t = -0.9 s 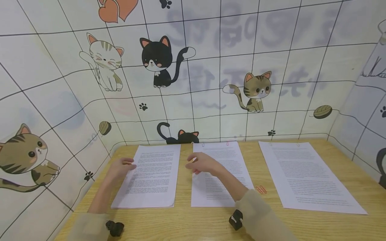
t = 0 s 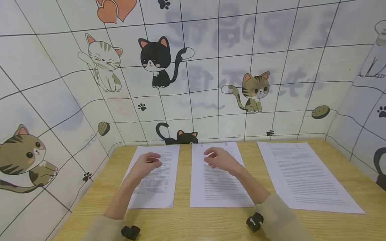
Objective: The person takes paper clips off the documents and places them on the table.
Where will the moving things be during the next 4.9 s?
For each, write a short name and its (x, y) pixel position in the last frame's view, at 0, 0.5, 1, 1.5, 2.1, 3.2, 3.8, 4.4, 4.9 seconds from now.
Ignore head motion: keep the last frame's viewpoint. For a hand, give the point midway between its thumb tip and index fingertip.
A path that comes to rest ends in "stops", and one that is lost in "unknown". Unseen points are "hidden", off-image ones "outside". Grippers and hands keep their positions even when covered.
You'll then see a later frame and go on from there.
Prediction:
red paper clip: (226, 144) (226, 144) (226, 144) (226, 144) (226, 144) (227, 144) (225, 143) (226, 135) (225, 124)
blue paper clip: (202, 145) (202, 145) (202, 145) (202, 145) (202, 145) (202, 146) (202, 147) (198, 137) (194, 128)
left hand: (162, 161) (176, 161) (185, 164) (191, 165) (194, 164) (196, 165) (197, 167) (193, 164) (193, 164)
right hand: (208, 158) (219, 157) (236, 156) (246, 159) (247, 162) (245, 160) (242, 162) (243, 160) (242, 154)

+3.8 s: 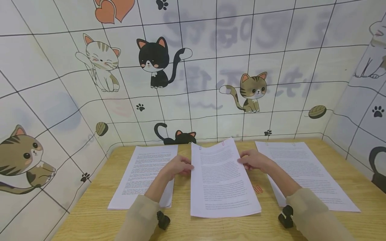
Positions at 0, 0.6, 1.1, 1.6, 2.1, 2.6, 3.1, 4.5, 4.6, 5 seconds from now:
stack of printed white pages: (220, 175) (218, 173) (214, 168) (211, 169) (209, 169) (208, 169) (212, 174) (211, 179) (210, 176) (209, 172)
red paper clip: (223, 143) (224, 134) (223, 124) (222, 123) (221, 123) (221, 123) (235, 134) (259, 131) (263, 130) (258, 133)
blue paper clip: (200, 147) (196, 137) (192, 128) (189, 127) (186, 126) (185, 127) (194, 135) (195, 137) (193, 134) (189, 131)
left hand: (195, 167) (191, 164) (192, 164) (189, 164) (186, 165) (185, 165) (188, 168) (187, 167) (186, 167) (184, 166)
right hand: (240, 162) (241, 159) (240, 154) (239, 156) (237, 156) (237, 153) (244, 141) (263, 129) (268, 127) (264, 130)

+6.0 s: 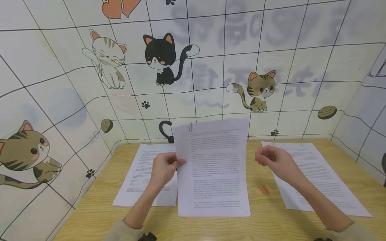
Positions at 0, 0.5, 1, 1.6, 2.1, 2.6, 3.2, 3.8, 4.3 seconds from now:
red paper clip: (257, 160) (257, 175) (257, 186) stops
right hand: (259, 158) (258, 173) (258, 182) (258, 185) (257, 184) (257, 170) (257, 149) (249, 140) (239, 135)

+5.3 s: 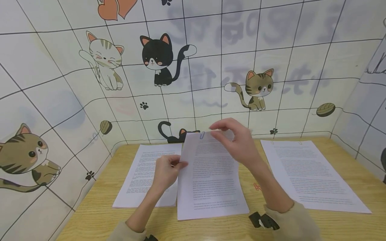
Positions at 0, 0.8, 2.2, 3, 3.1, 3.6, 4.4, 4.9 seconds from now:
blue paper clip: (202, 135) (203, 138) (203, 137) (212, 127) (212, 127) (217, 133) (235, 144) (245, 153)
right hand: (214, 131) (208, 134) (207, 134) (217, 126) (218, 126) (222, 131) (238, 142) (248, 150)

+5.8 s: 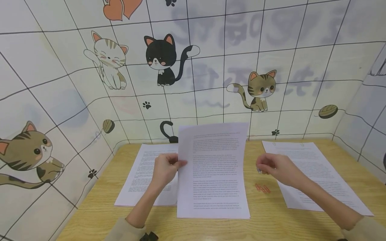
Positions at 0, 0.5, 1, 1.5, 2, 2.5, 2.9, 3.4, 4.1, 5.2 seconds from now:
stack of printed white pages: (212, 169) (213, 170) (214, 170) (213, 170) (213, 170) (214, 170) (214, 170) (215, 169) (218, 163) (216, 165)
blue paper clip: (260, 171) (268, 179) (270, 187) stops
right hand: (261, 168) (267, 177) (270, 185) (271, 184) (268, 171) (262, 162) (252, 159) (247, 164) (249, 157) (242, 157)

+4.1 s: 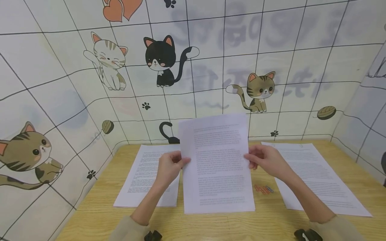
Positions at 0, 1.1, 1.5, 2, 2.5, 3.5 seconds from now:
stack of printed white pages: (217, 163) (215, 166) (215, 169) (214, 169) (214, 171) (214, 173)
right hand: (247, 158) (241, 158) (240, 162) (241, 164) (240, 164) (244, 162)

